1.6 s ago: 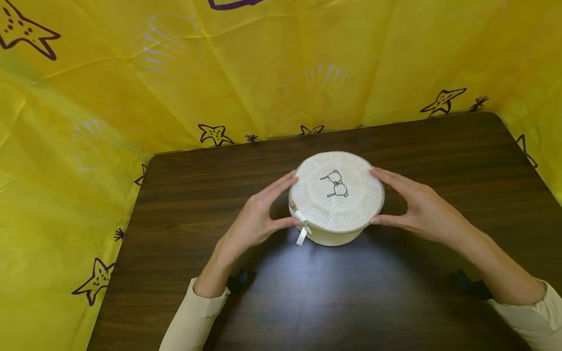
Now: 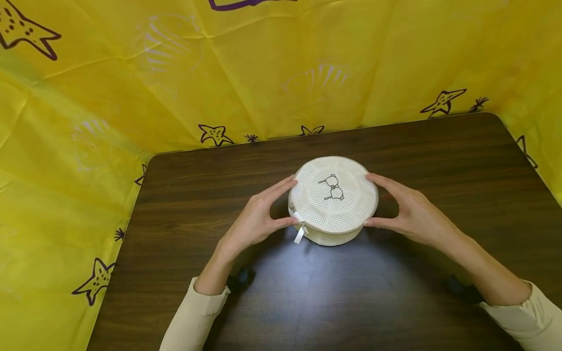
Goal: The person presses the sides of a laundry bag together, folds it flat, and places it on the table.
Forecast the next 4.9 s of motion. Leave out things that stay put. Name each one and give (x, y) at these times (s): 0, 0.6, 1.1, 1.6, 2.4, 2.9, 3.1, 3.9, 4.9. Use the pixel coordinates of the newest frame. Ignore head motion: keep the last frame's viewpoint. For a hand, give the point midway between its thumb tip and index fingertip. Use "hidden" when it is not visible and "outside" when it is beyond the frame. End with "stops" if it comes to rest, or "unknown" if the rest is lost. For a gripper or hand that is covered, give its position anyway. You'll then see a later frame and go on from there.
right hand: (365, 202) (365, 203) (363, 204) (361, 206) (358, 208) (357, 209) (357, 209) (352, 210) (339, 216)

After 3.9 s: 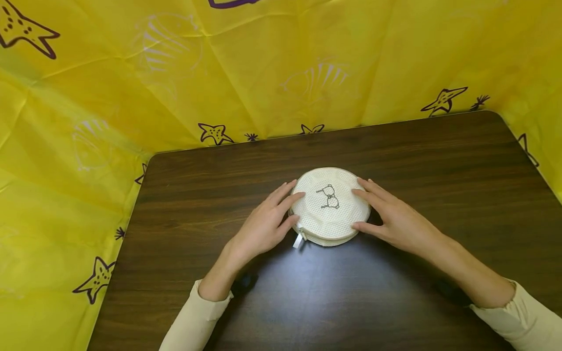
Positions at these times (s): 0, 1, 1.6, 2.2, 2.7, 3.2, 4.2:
left hand: (299, 206) (314, 211) (319, 215) stops
right hand: (351, 210) (339, 216) stops

